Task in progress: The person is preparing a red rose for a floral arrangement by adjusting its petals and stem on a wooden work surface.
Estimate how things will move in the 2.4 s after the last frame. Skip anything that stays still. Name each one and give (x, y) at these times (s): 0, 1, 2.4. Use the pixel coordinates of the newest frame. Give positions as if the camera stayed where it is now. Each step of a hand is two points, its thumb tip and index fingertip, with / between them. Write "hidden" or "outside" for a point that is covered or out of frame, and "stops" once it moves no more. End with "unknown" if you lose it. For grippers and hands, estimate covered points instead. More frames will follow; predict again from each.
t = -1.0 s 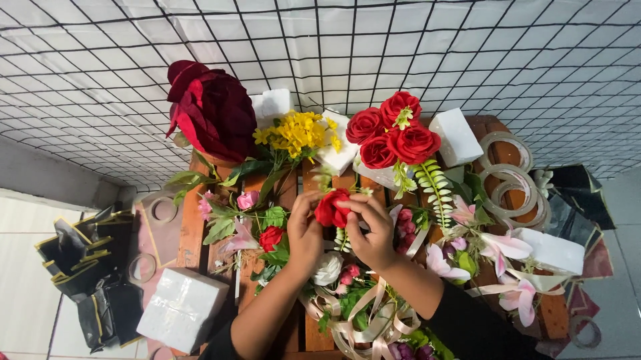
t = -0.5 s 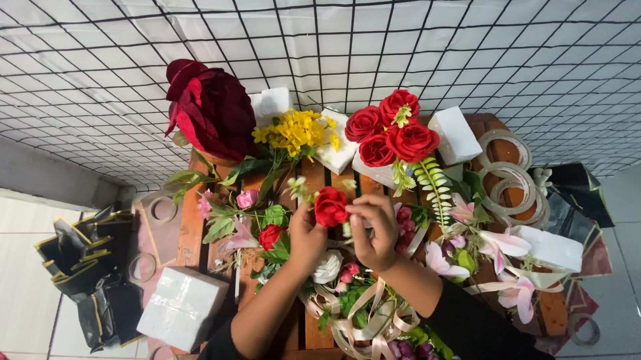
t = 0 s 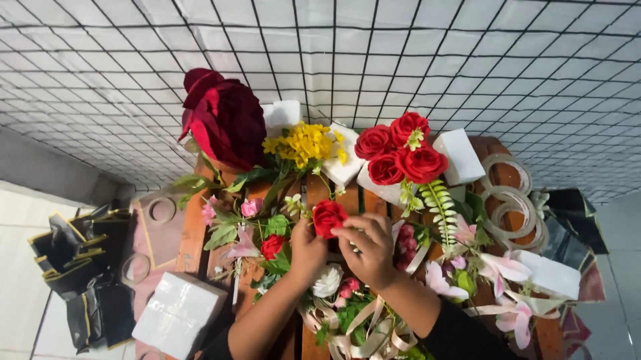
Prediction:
single red rose with stem: (329, 218) (332, 217) (323, 206)
right hand: (344, 229)/(332, 231) (334, 239)/(324, 241) (326, 249)/(320, 245)

